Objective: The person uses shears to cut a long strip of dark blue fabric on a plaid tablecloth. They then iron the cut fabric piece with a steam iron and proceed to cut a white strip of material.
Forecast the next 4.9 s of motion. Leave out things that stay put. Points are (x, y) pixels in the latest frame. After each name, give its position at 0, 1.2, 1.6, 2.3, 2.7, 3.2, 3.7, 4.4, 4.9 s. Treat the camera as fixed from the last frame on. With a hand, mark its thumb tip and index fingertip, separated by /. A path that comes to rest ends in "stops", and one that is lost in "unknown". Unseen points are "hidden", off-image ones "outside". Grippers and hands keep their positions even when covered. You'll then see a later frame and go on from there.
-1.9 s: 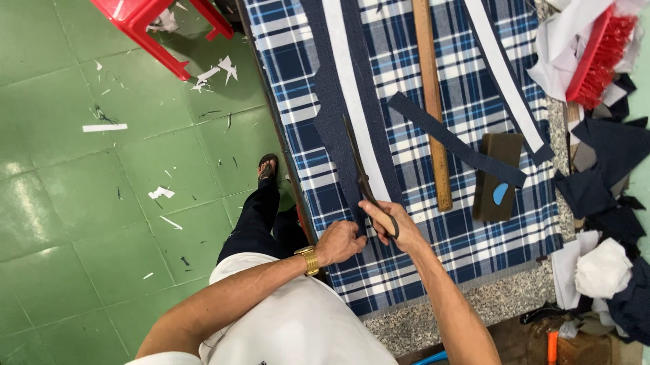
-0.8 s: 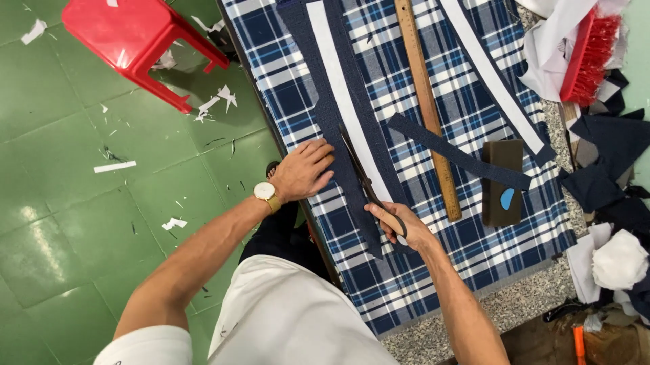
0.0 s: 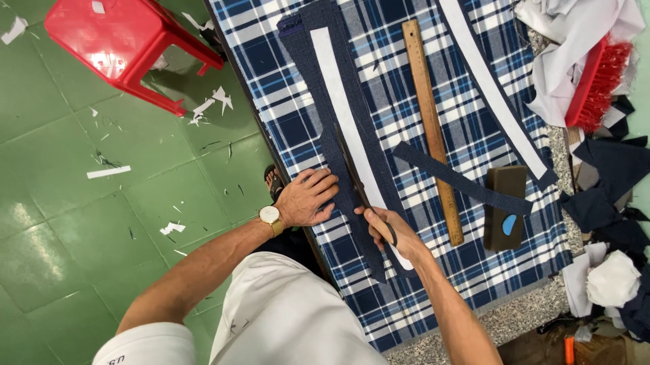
large black tailor's shears: (360, 189) (345, 148) (342, 142) (330, 107) (325, 99) (321, 78) (317, 94) (425, 251) (444, 302)
irregular navy fabric offcut: (334, 157) (334, 157) (334, 157) (334, 157) (334, 157) (334, 157) (333, 155) (317, 179) (179, 208)
left hand: (335, 205)/(339, 187) (333, 202)/(340, 186) (332, 202)/(339, 186) (332, 202)/(340, 185) (331, 201)/(340, 185) (332, 202)/(339, 186) (336, 200)/(353, 181) (313, 188)/(315, 189) (261, 201)/(262, 178)
right hand: (367, 210)/(358, 217) (353, 164)/(342, 179) (348, 159)/(339, 174) (336, 119)/(326, 141) (327, 111)/(322, 130) (320, 91)/(319, 113) (313, 130)/(326, 124) (411, 284)/(408, 265) (426, 328)/(424, 310)

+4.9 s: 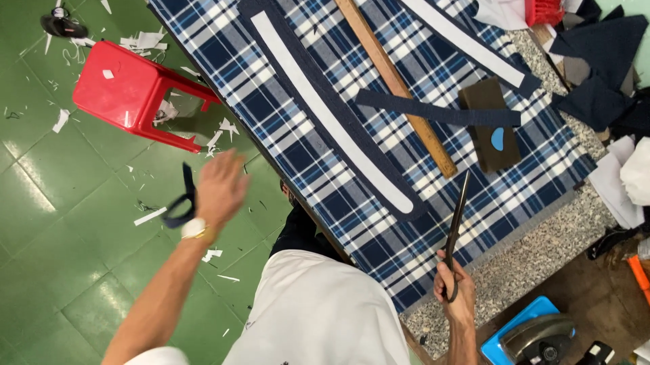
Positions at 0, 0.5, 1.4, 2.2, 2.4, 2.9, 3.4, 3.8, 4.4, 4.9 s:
large black tailor's shears: (453, 235) (441, 252) (434, 255) (464, 265) (462, 250) (460, 241) (458, 240) (458, 240) (454, 235) (457, 241)
navy fabric piece with white interfacing strip: (326, 120) (326, 120) (321, 113) (348, 128) stops
irregular navy fabric offcut: (183, 203) (222, 196) stops
left hand: (247, 177)/(243, 157) (348, 165)/(355, 133) (345, 158)/(346, 123) (368, 195)/(373, 171) (368, 194)/(372, 172) stops
right hand: (438, 264)/(436, 250) (426, 279)/(425, 267) (421, 285)/(422, 271) (478, 296)/(470, 286) (473, 279)/(473, 265) (465, 270)/(470, 255) (462, 272)/(470, 259) (460, 271)/(465, 258) (459, 266)/(465, 254) (467, 271)/(470, 262)

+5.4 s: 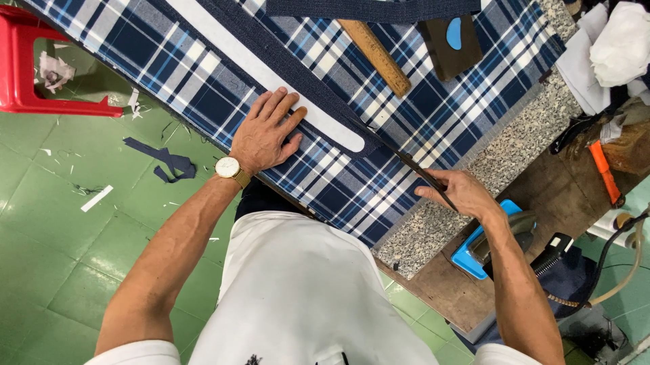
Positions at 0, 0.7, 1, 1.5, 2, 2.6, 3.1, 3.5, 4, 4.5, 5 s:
large black tailor's shears: (408, 160) (409, 161) (413, 167) (416, 182) (415, 191) (418, 197) (425, 198) (426, 201) (424, 202) (426, 203) (428, 193)
left hand: (304, 134)/(307, 109) (304, 133)/(307, 108) (306, 133)/(309, 110) (336, 119)/(352, 110) (338, 120)/(341, 124) (333, 130)/(336, 132) (353, 159)/(352, 138) (372, 153)/(365, 148) (363, 144)/(358, 147) (345, 124)/(345, 130) (339, 151)/(334, 139)
right hand: (418, 195)/(427, 180) (413, 190)/(418, 177) (420, 202)/(429, 185) (422, 218)/(436, 190) (424, 224)/(426, 204) (428, 226)/(426, 209) (435, 231)/(433, 213) (434, 233)/(432, 216) (432, 234)/(429, 216) (431, 235)/(428, 217) (448, 221)/(431, 215)

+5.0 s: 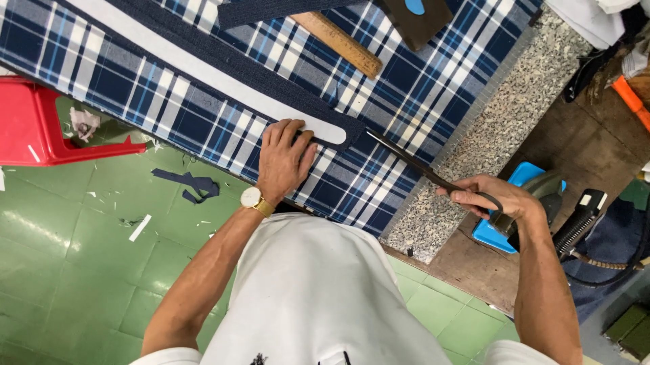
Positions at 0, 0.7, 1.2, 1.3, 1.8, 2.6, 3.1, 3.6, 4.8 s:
large black tailor's shears: (425, 170) (412, 153) (420, 160) (419, 160) (417, 156) (409, 151) (398, 152) (383, 144) (366, 135)
left hand: (316, 144)/(311, 134) (313, 149)/(312, 135) (326, 151)/(326, 135) (327, 149)/(326, 134) (323, 152)/(325, 134) stops
right hand: (449, 196)/(433, 193) (425, 182)/(431, 161) (432, 184)/(433, 166) (433, 185)/(434, 167) (429, 185)/(434, 166) (422, 182)/(429, 164) (410, 183)/(415, 166) (394, 181)/(400, 164) (379, 165)/(388, 155)

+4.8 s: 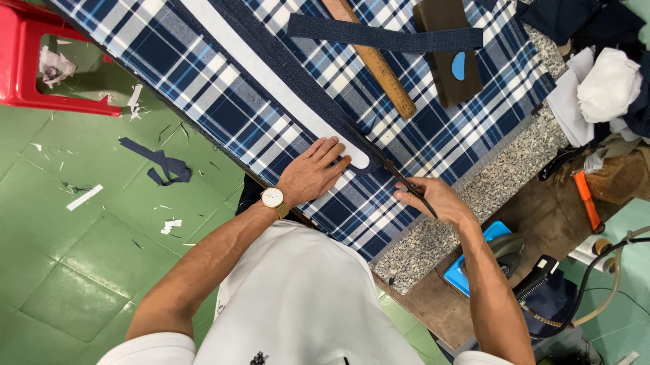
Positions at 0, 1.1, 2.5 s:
large black tailor's shears: (389, 166) (370, 145) (346, 123)
left hand: (343, 173)/(351, 158) (328, 164)/(334, 146) (276, 103)/(277, 77)
right hand: (397, 196)/(402, 188) (373, 174)/(380, 166) (348, 153)/(356, 144)

